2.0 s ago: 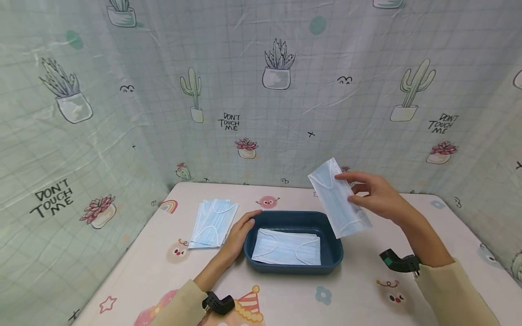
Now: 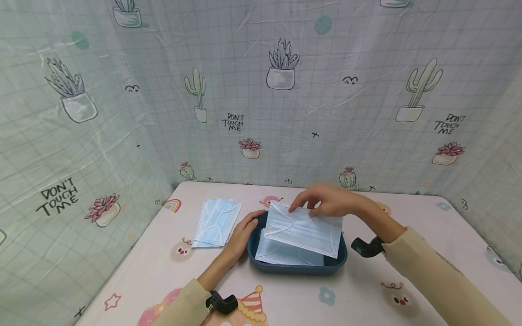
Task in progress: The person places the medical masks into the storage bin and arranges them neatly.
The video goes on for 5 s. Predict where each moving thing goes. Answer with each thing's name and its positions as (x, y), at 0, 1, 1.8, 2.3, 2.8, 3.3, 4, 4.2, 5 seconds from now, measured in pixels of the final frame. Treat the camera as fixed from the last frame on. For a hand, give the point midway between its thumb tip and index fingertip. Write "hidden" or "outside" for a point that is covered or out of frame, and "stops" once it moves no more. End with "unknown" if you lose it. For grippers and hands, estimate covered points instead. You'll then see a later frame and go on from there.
light blue medical mask: (303, 230) (293, 246) stops
right hand: (299, 213) (287, 235) (285, 233) (286, 236) (287, 236) (288, 234) (289, 234) (290, 232) (312, 203)

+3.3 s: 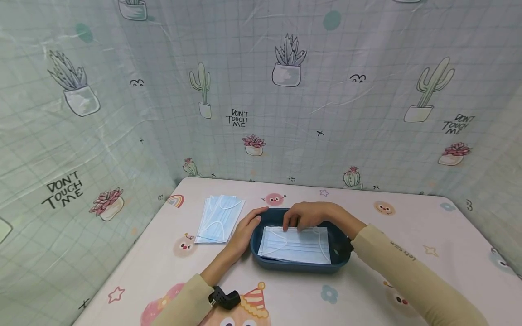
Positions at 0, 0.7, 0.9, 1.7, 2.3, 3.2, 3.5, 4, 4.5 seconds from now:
right hand: (291, 232) (292, 233) (293, 230) (316, 202) (339, 190) (325, 207) stops

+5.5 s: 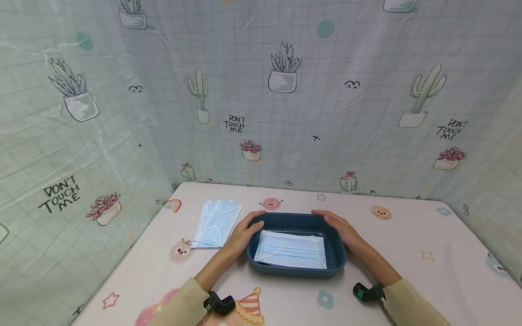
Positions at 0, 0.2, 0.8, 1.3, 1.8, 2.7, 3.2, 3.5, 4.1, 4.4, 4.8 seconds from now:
left hand: (262, 217) (253, 210) (215, 200) (203, 209) (204, 218) (204, 222) (203, 219) (205, 217) (209, 213) (211, 212) (215, 216)

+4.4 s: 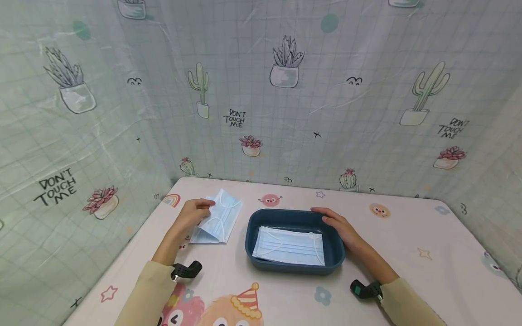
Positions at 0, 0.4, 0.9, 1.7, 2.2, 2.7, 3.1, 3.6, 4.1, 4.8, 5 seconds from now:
light blue medical mask: (220, 216) (224, 218) (225, 219) (227, 210) (233, 202) (242, 201) (248, 203) (257, 204) (277, 207) (294, 235) (293, 247)
left hand: (210, 208) (214, 212) (214, 213) (220, 201) (225, 196) (235, 196) (244, 200) (253, 200) (269, 199) (292, 224) (294, 235)

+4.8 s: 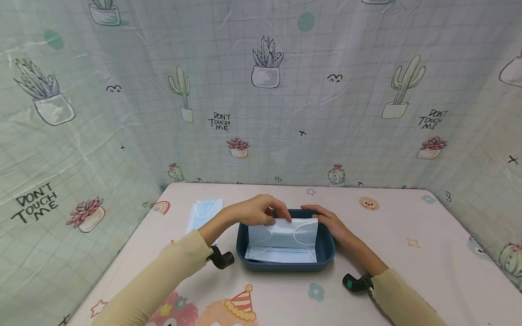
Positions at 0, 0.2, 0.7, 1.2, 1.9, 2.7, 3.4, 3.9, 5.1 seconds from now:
light blue medical mask: (283, 234) (283, 246) (281, 242) (281, 245) stops
left hand: (280, 223) (282, 234) (278, 227) (280, 230) (280, 233) (277, 225) (245, 202) (202, 199) (189, 222)

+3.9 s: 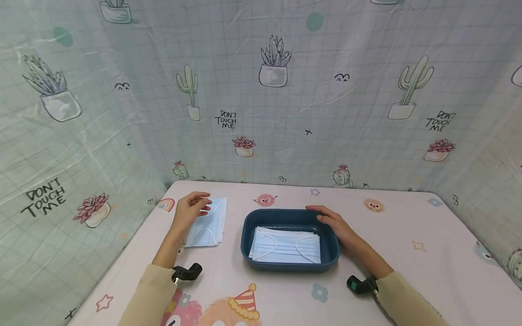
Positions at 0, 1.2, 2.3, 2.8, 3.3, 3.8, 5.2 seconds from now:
left hand: (207, 197) (194, 220) (192, 222) (191, 222) (191, 222) (191, 223) (198, 222)

